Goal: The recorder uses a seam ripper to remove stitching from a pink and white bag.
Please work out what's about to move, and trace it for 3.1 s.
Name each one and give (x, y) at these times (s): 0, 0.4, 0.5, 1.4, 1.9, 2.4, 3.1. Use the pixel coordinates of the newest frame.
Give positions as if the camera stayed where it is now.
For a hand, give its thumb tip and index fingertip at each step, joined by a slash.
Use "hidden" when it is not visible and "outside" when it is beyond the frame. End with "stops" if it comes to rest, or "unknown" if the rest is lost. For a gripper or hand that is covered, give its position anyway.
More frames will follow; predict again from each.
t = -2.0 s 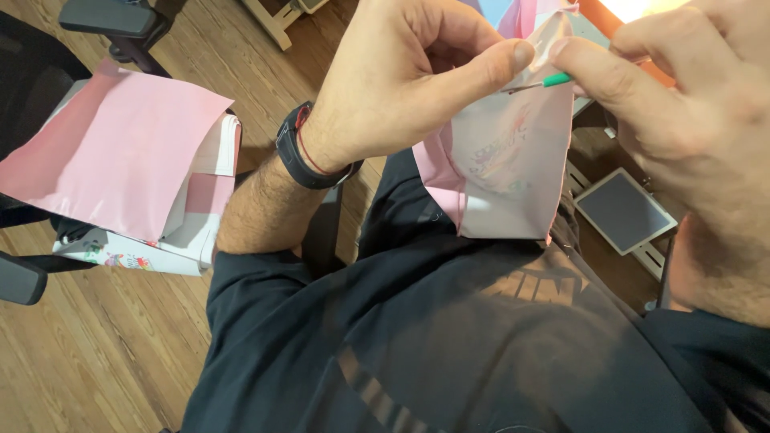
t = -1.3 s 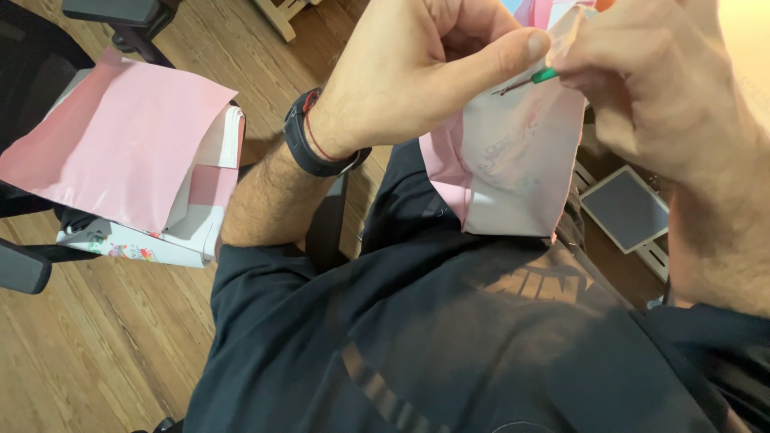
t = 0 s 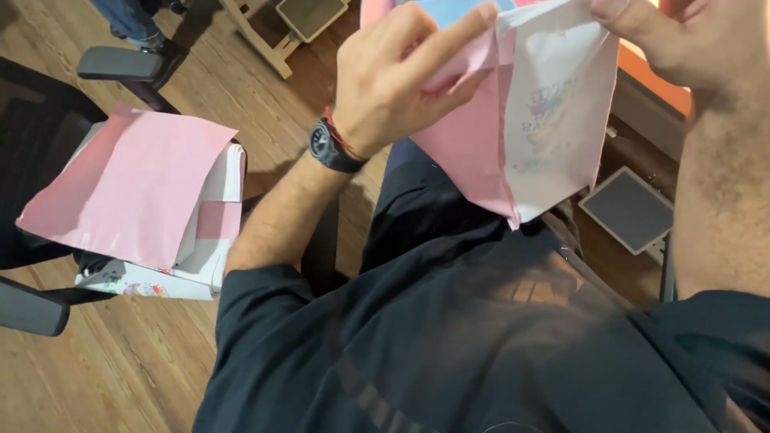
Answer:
pink and white fabric bag: (505, 102) (508, 110) (504, 109) (494, 103) (495, 100) (488, 91) (485, 92)
green-handled seam ripper: hidden hidden hidden (557, 21) (545, 31) (539, 24) (539, 31)
left hand: (475, 67)/(481, 14) (478, 56)/(478, 44) (473, 43)/(473, 45) (469, 40)/(471, 44) (475, 36)/(470, 45) (463, 35)/(465, 38) (470, 41)/(467, 40)

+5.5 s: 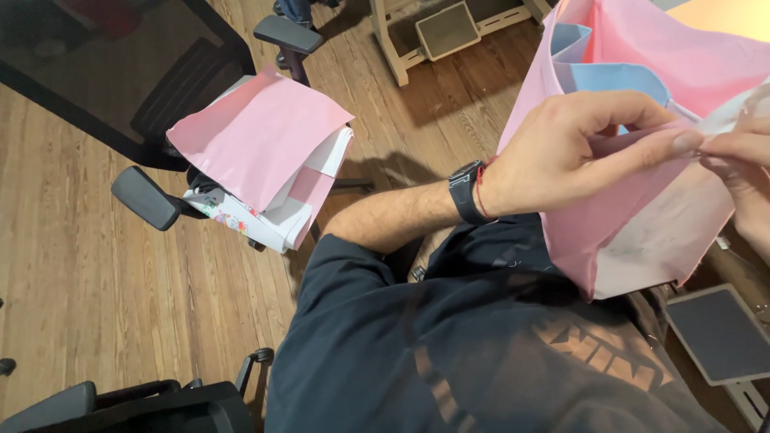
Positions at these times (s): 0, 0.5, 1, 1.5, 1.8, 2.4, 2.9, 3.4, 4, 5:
pink and white fabric bag: (632, 162) (620, 161) (589, 156) (610, 154) (611, 152) (615, 152) (628, 165) (622, 166) (625, 164) (623, 171)
green-handled seam ripper: hidden hidden hidden (644, 144) (647, 142) (657, 147) (664, 152) (661, 152) (657, 151) (651, 154)
left hand: (680, 145)/(679, 134) (646, 155)/(644, 143) (600, 139)/(610, 135) (611, 133)/(611, 140) (614, 134)/(614, 137) (631, 129)/(637, 131) (639, 139)/(637, 142) (647, 143)/(644, 147) stops
right hand: (709, 158)/(711, 153) (681, 176)/(687, 147) (674, 160)/(660, 134) (679, 165)/(661, 136) (679, 163)/(669, 135) (654, 170)/(641, 168) (695, 167)/(691, 152) (700, 171)/(686, 165) (685, 159)/(680, 145) (660, 149)/(677, 148)

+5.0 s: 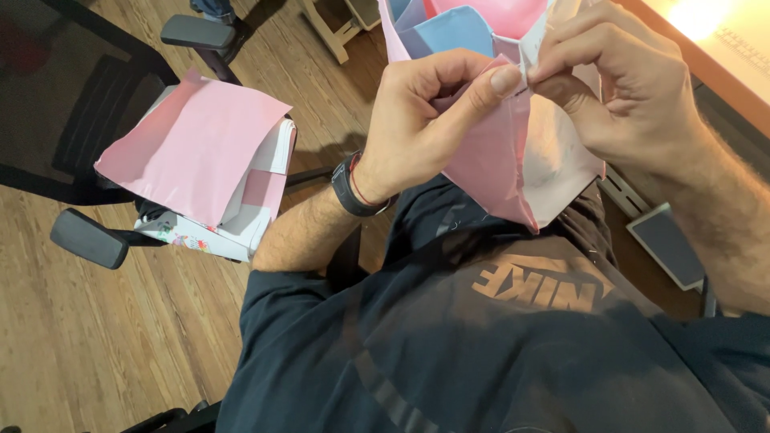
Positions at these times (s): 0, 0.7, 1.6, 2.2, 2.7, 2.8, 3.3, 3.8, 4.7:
green-handled seam ripper: (525, 90) (546, 86) (534, 90) (525, 95) (528, 95) (527, 94) (527, 95) (543, 103) (572, 119)
left hand: (506, 84)/(515, 86) (509, 94)/(521, 90) (502, 90)/(510, 94) (502, 92)/(510, 90) (505, 92)/(513, 93) (504, 92)/(511, 94) (504, 91)/(512, 96) (507, 90)/(517, 94) (505, 70)/(495, 65)
right hand: (532, 83)/(543, 78) (537, 92)/(536, 75) (583, 87)/(565, 73) (564, 89)/(554, 82) (556, 93)/(550, 85) (558, 92)/(552, 86) (542, 90)/(546, 80) (536, 89)/(545, 75) (508, 107)/(529, 103)

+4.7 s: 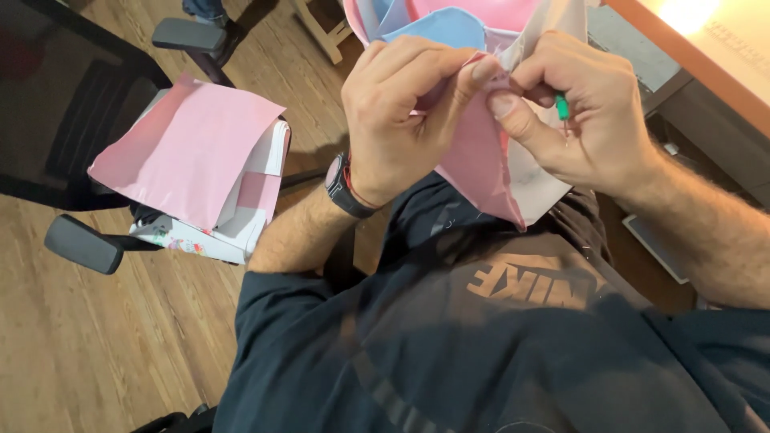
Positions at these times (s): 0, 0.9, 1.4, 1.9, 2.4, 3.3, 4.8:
pink and white fabric bag: (481, 102) (485, 90) (483, 88) (484, 87) (479, 88) (481, 97) (485, 87)
green-handled seam ripper: (562, 109) (653, 55) (563, 100) (540, 107) (534, 104) (545, 98) (566, 84)
left hand: (490, 60)/(480, 55) (512, 95)/(512, 109) (506, 97)/(505, 120) (512, 105)/(511, 119) (512, 98)/(516, 103) (511, 99)/(515, 116) (514, 92)/(516, 112)
right hand: (496, 98)/(517, 94) (620, 90)/(602, 52) (571, 85)/(584, 63) (553, 91)/(576, 63) (560, 103)/(580, 72) (550, 95)/(561, 72) (583, 77)/(570, 61)

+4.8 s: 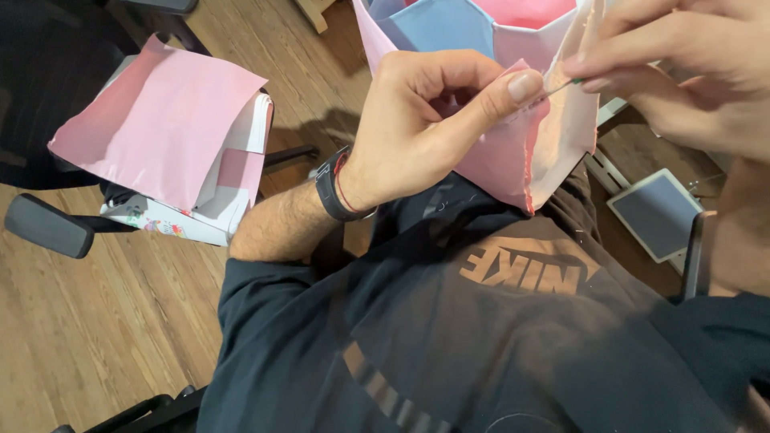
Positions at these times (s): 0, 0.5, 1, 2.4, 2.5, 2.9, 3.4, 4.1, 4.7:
pink and white fabric bag: (493, 82) (492, 82) (490, 79) (490, 97) (484, 89) (491, 93) (511, 102) (482, 100) (511, 76)
green-handled seam ripper: (573, 82) (559, 92) (552, 96) (593, 106) (585, 106) (593, 91) (599, 86) (641, 48) (643, 55)
left hand: (525, 88)/(523, 110) (525, 94)/(527, 112) (525, 99)/(527, 112) (524, 86)/(512, 63) (516, 103)/(496, 64) (499, 87)/(482, 74) (519, 82)/(500, 64) (503, 71)/(487, 53) (509, 105)/(502, 98)
right hand: (590, 76)/(579, 58) (564, 90)/(569, 74) (563, 102)/(570, 84) (526, 121)/(565, 126) (526, 119)/(565, 125) (529, 114)/(574, 116) (540, 113)/(585, 114) (579, 86)/(589, 75) (594, 100)/(608, 81)

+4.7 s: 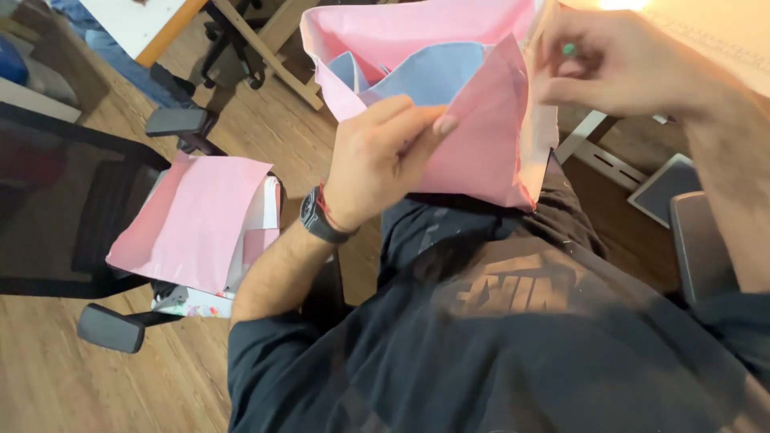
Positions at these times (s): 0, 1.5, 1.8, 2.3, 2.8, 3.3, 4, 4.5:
green-handled seam ripper: (568, 49) (500, 115) (506, 102) (494, 113) (489, 119) (490, 119) (491, 122) (470, 170)
left hand: (452, 121)/(446, 116) (454, 119)/(457, 122) (455, 119)/(459, 122) (455, 119)/(459, 123) (456, 119)/(461, 122) (459, 118)/(461, 124) (457, 121)/(464, 129) (448, 111)/(456, 115)
right hand: (537, 96)/(546, 77) (521, 104)/(510, 104) (530, 95)/(515, 96) (520, 100)/(507, 102) (518, 98)/(502, 108) (517, 103)/(508, 102) (504, 120)/(501, 103) (487, 148)/(469, 145)

